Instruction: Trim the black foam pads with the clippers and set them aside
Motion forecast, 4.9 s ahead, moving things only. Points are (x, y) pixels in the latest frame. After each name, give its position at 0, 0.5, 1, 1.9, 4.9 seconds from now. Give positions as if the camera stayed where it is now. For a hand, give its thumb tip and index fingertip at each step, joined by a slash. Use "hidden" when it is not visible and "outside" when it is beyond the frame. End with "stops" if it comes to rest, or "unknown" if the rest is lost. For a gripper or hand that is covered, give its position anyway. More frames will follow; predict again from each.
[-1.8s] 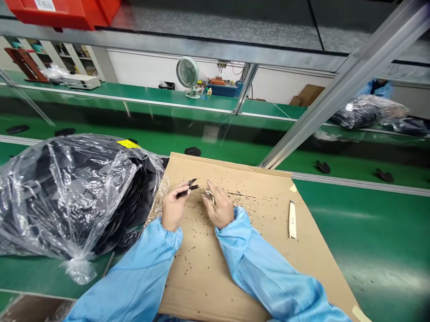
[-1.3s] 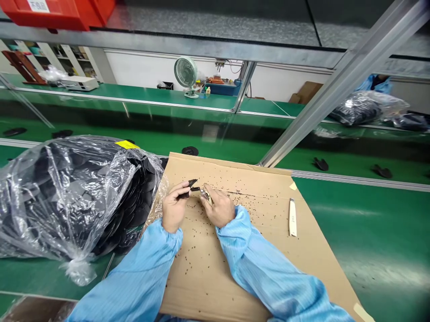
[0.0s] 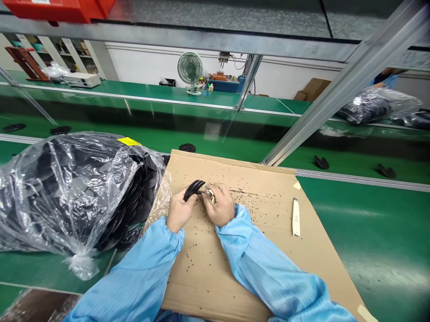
metal clippers with cream handles: (210, 194) (202, 196) (203, 198) (205, 197) (216, 166)
left hand: (198, 194)/(199, 186) (191, 194)/(196, 183) (189, 197)/(198, 186) (195, 191)/(196, 186) (195, 186)/(197, 187)
right hand: (205, 193)/(205, 188) (204, 198)/(203, 189) (206, 200)/(204, 191) (205, 199)/(204, 195) (199, 165)/(205, 166)

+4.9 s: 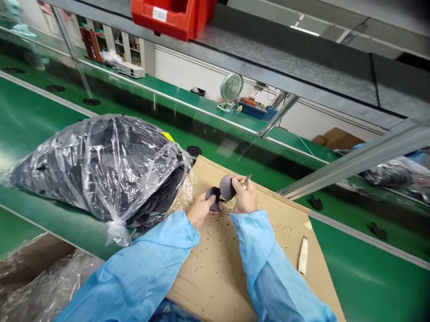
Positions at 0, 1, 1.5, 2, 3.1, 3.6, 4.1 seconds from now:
metal clippers with cream handles: (246, 183) (236, 204) (236, 201) (233, 204) (228, 207) (232, 194) (238, 151)
curved black piece with stem: (214, 198) (231, 209) (229, 209) (226, 205) (248, 202) (229, 197) (234, 147)
oval black foam pad: (227, 187) (221, 197) (222, 197) (217, 193) (226, 196) (218, 190) hidden
left hand: (219, 195)/(219, 196) (225, 201)/(220, 193) (226, 200)/(224, 193) (216, 192)/(214, 189) (217, 192)/(215, 195) (216, 193)/(209, 187) (217, 194)/(210, 190)
right hand: (231, 178)/(233, 180) (227, 198)/(229, 196) (223, 198)/(225, 193) (223, 200)/(222, 193) (223, 203)/(221, 196) (222, 191)/(221, 189) (233, 150)/(237, 153)

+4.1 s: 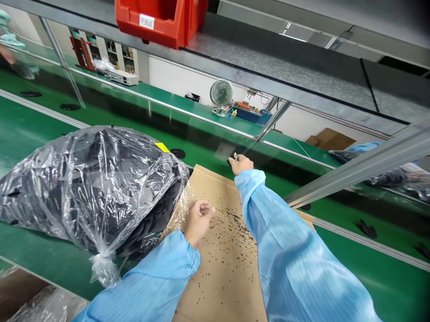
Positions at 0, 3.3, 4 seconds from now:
metal clippers with cream handles: (236, 158) hidden (292, 241)
curved black piece with stem: (232, 157) (224, 175) (224, 175)
curved black piece with stem: (306, 207) hidden (306, 229)
left hand: (216, 207)/(209, 203) (222, 235)/(214, 214) (240, 266)/(225, 218)

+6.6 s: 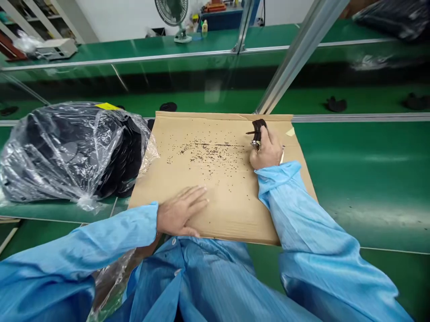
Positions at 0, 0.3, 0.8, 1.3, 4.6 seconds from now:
curved black piece with stem: (259, 129) (260, 128) (262, 127) (261, 129) (181, 151)
left hand: (200, 237)/(209, 200) (229, 191)/(231, 166) (250, 190)/(244, 157) (254, 185)/(246, 155) (179, 148)/(185, 144)

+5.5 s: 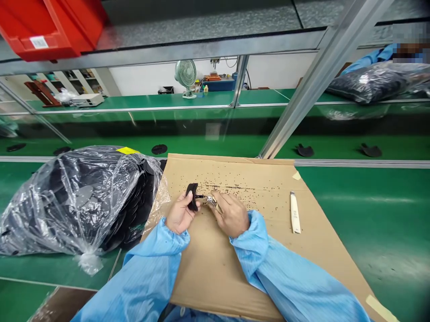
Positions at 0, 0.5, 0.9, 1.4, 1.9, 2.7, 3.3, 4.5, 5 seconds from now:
metal clippers with cream handles: (212, 201) (213, 202) (216, 200) (215, 202) (211, 205) (215, 203) (206, 211) (232, 192) (119, 227)
curved black piece with stem: (193, 196) (192, 196) (191, 193) (192, 191) (193, 192) (194, 194) (194, 203) (195, 194) (185, 188)
left hand: (194, 192)/(192, 191) (194, 192)/(192, 190) (192, 191)/(189, 187) (193, 191)/(188, 189) (193, 192)/(189, 193) (192, 191)/(189, 187) (197, 192)/(196, 192) (191, 190)/(190, 187) (168, 183)/(170, 183)
right hand: (211, 204)/(210, 192) (216, 205)/(209, 196) (215, 203)/(212, 192) (214, 204)/(211, 192) (213, 207)/(208, 194) (215, 204)/(211, 193) (209, 215)/(202, 201) (218, 189)/(222, 185) (122, 221)/(116, 225)

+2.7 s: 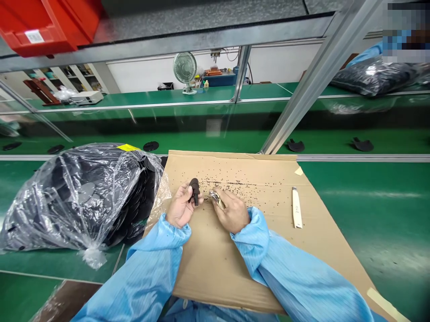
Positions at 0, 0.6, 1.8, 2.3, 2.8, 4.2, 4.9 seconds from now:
metal clippers with cream handles: (216, 199) (207, 207) (233, 188) (121, 223) (210, 179) (227, 195) (223, 203)
curved black piece with stem: (195, 191) (195, 199) (196, 190) (186, 184) hidden (205, 204) (204, 200)
oval black foam pad: hidden hidden hidden hidden (190, 181) (206, 196) (205, 195)
left hand: (193, 187)/(190, 183) (198, 188)/(198, 188) (192, 186)/(191, 184) (169, 180)/(171, 179) unknown
right hand: (216, 200)/(212, 189) (211, 211)/(203, 197) (219, 184)/(223, 181) (124, 218)/(119, 221) (190, 181)/(197, 174) (208, 201)/(216, 192) (211, 201)/(209, 197)

